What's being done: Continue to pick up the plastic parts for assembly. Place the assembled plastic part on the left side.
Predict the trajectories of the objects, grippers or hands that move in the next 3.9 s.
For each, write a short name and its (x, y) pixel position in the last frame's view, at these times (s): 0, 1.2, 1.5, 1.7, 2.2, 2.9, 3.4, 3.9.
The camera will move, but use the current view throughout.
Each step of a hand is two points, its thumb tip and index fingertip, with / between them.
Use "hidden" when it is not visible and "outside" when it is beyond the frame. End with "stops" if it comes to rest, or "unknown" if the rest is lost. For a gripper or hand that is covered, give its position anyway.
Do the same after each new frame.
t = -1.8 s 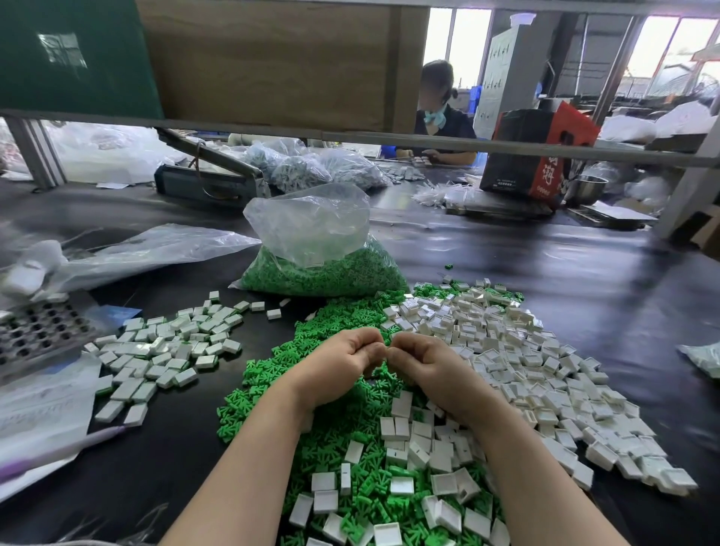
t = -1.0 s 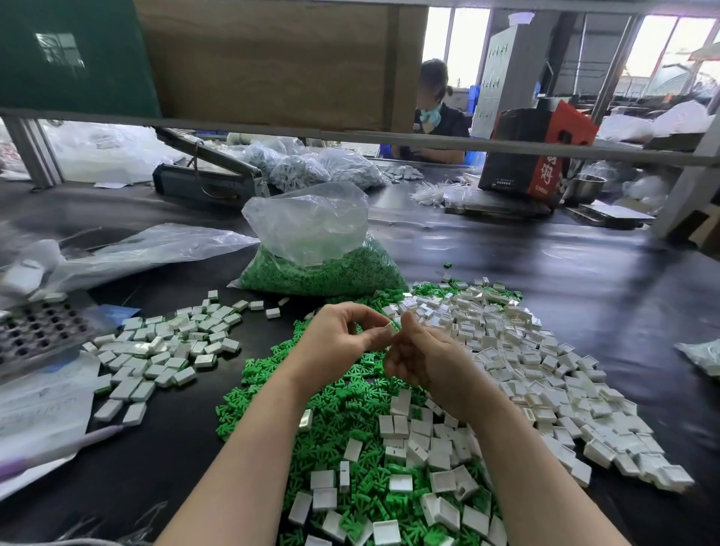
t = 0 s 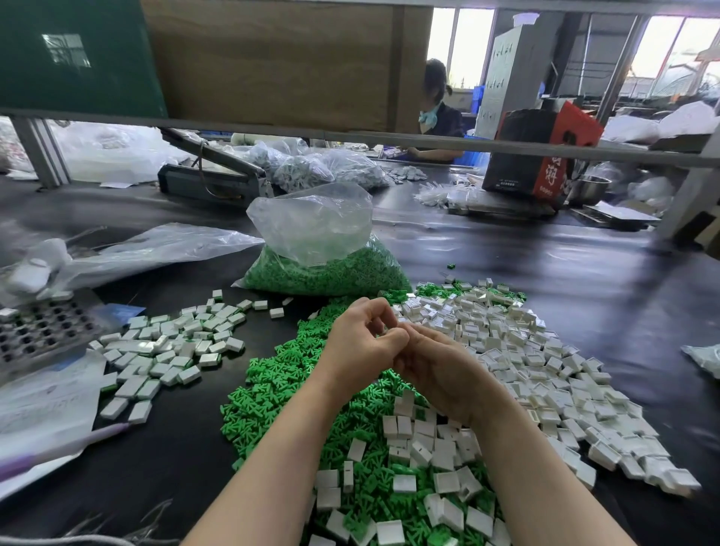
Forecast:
white plastic housing with green insert: hidden hidden hidden hidden (396, 316) (278, 349) (208, 369) (208, 369)
left hand: (401, 334)/(395, 338) (405, 333)/(400, 339) (404, 334)/(400, 340) (401, 327)/(396, 335) (395, 318)/(398, 317) (226, 333)/(222, 331) (354, 331)/(353, 325) (409, 348)/(406, 326)
right hand: (396, 328)/(374, 332) (394, 329)/(373, 329) (395, 330)/(373, 332) (394, 320)/(373, 326) (402, 317)/(380, 332) (425, 334)/(423, 333) (440, 347)/(437, 341) (399, 330)/(408, 316)

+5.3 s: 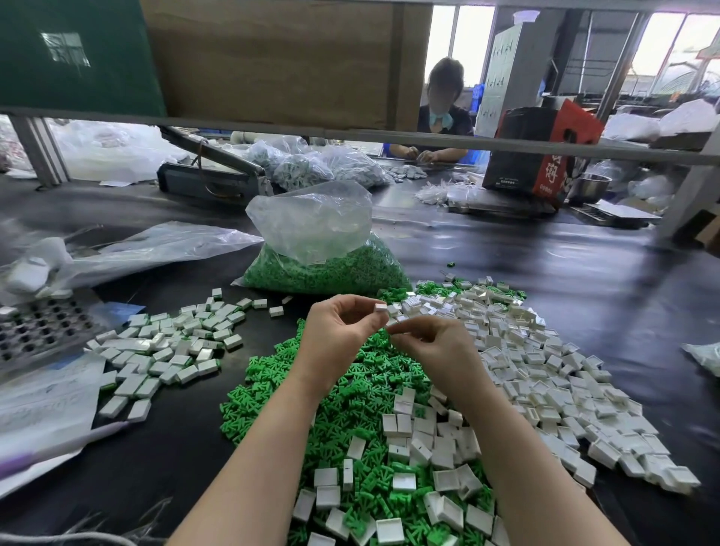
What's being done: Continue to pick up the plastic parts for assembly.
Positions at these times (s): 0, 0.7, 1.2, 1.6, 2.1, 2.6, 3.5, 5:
small white plastic housing: (380, 308) (378, 306) (393, 315) (397, 316) (395, 316) (398, 319) (396, 318) (393, 340)
left hand: (388, 313)/(387, 308) (385, 307)/(380, 302) (399, 315)/(393, 315) (402, 317)/(395, 317) (400, 320)/(392, 320) (403, 322)/(394, 323) (398, 321)/(391, 322) (392, 339)/(393, 358)
right hand: (390, 340)/(386, 331) (404, 319)/(398, 306) (413, 306)/(411, 303) (412, 306)/(409, 303) (407, 307)/(408, 305) (406, 306)/(409, 305) (405, 311)/(407, 310) (394, 340)/(403, 365)

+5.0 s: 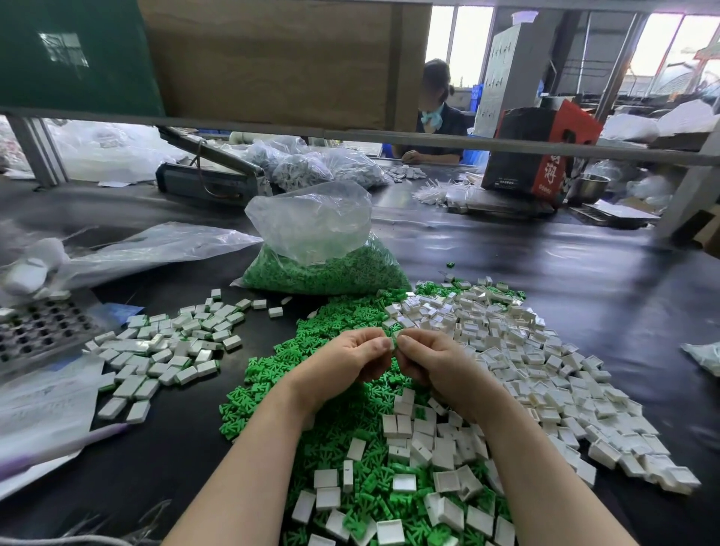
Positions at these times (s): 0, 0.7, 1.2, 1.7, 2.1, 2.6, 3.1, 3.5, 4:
small white plastic housing: (393, 341) (391, 350) (393, 345) (395, 340) (396, 335) (398, 329) (400, 327) (406, 320) hidden
small green plastic insert: hidden hidden (394, 336) (396, 334) (398, 332) (400, 329) (404, 324) (407, 320) hidden
left hand: (392, 340)/(393, 359) (393, 347)/(392, 369) (389, 344)/(396, 359) (387, 353)/(389, 362) (388, 351)/(390, 361) (395, 330)/(398, 324) (396, 328)/(405, 323) (403, 323)/(409, 321) (393, 331)/(395, 338)
right hand: (393, 341)/(403, 366) (391, 350)/(403, 373) (392, 344)/(399, 368) (389, 358)/(404, 377) (385, 356)/(401, 378) (412, 305)/(375, 359) (405, 310)/(377, 339) (409, 306)/(381, 336) (386, 323)/(367, 341)

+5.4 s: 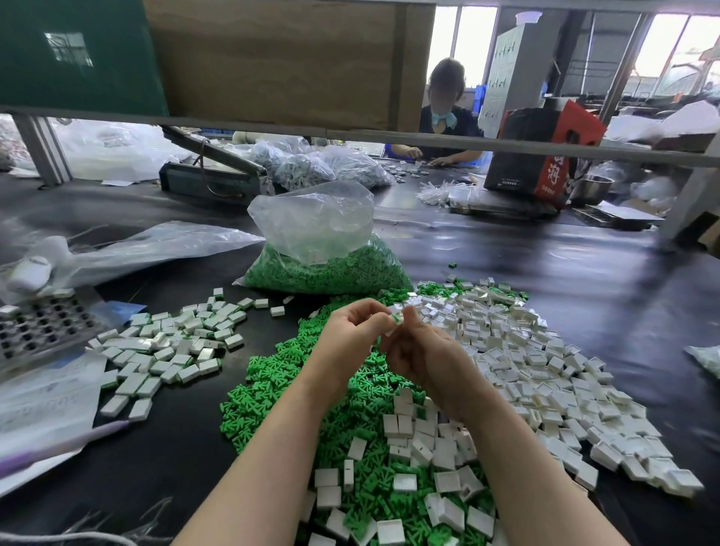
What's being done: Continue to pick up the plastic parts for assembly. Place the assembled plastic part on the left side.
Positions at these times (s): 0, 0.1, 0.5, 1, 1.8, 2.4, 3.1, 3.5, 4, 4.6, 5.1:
small white plastic housing: (396, 319) (376, 308) hidden hidden (241, 342) stops
small white plastic housing: hidden hidden hidden hidden hidden hidden (400, 328) (395, 314) (399, 317) (400, 323) (396, 331)
small green plastic insert: hidden hidden hidden hidden hidden hidden (415, 313) (408, 314) (405, 311) (404, 319) (401, 324)
left hand: (394, 321)/(394, 327) (375, 310)/(378, 318) (252, 329)/(242, 332) (285, 318)/(279, 311) (386, 359)/(389, 354) (387, 363)/(423, 337) (407, 330)/(395, 320) (393, 317)/(392, 310) (394, 318)/(393, 312) (394, 319)/(394, 319) (390, 327)/(395, 343)
right hand: (402, 305)/(379, 345) (408, 306)/(389, 342) (431, 318)/(429, 331) (460, 354)/(456, 336) (411, 353)/(419, 337) (427, 330)/(426, 322) (417, 317)/(416, 306) (415, 315)/(412, 309) (414, 314)/(411, 314) (407, 323)/(407, 344) (402, 331)/(407, 353)

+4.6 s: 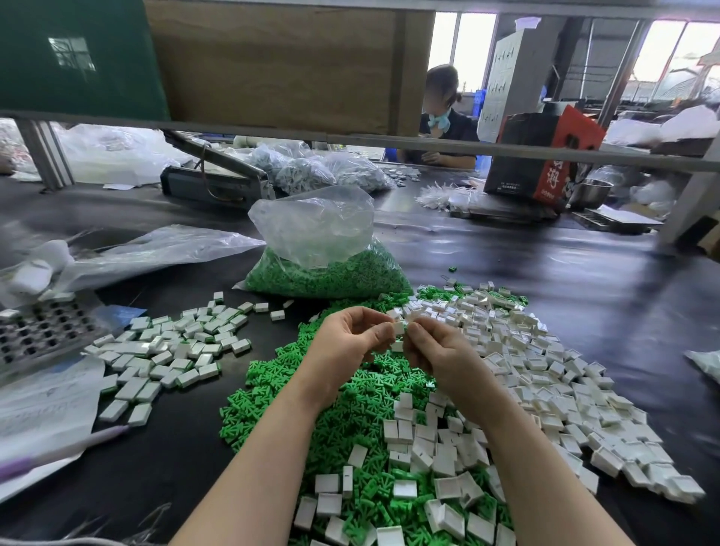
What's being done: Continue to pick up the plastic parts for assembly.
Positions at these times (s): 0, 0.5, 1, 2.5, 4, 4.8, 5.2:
small white plastic housing: (399, 328) (396, 335) (397, 344) (394, 348) (392, 332) (392, 331) (389, 348)
left hand: (393, 324)/(394, 323) (390, 331)/(395, 348) (393, 336)/(395, 358) (391, 339)/(393, 362) (385, 329)/(388, 329) (389, 332)/(388, 343) (387, 342)/(388, 360)
right hand: (407, 327)/(407, 349) (401, 335)/(407, 357) (398, 344)/(406, 363) (395, 349)/(398, 364) (403, 328)/(405, 354) (397, 335)/(402, 358) (390, 348)/(398, 370)

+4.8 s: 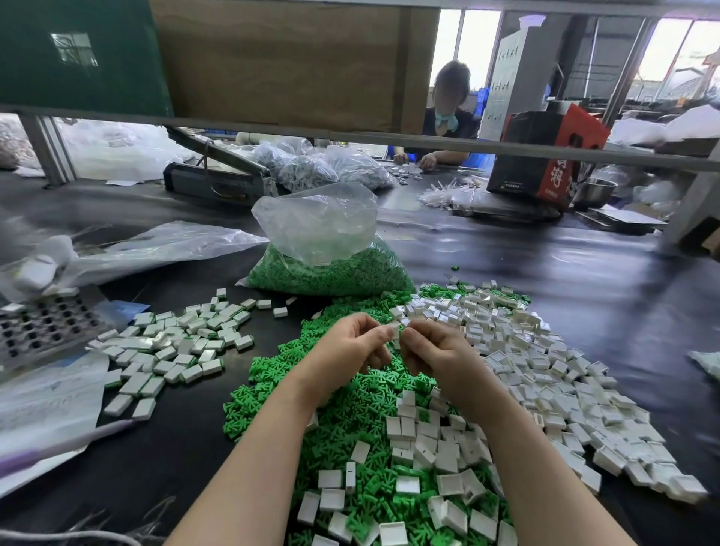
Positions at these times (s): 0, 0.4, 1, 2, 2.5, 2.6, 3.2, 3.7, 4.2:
small white plastic housing: (395, 329) (392, 346) hidden hidden hidden (396, 334) (402, 322) (404, 322) hidden
left hand: (393, 329)/(392, 340) (390, 339)/(391, 358) (394, 349)/(396, 366) (395, 350)/(397, 367) (389, 339)/(397, 341) (389, 339)/(395, 340) (400, 327)/(405, 319) (399, 324)/(405, 331) (399, 328)/(396, 336)
right hand: (401, 333)/(406, 356) (393, 346)/(401, 367) (393, 354)/(401, 372) (393, 354)/(401, 371) (391, 338)/(396, 363) (401, 326)/(399, 358) (408, 312)/(389, 338) (407, 309)/(387, 337) (388, 323)/(368, 344)

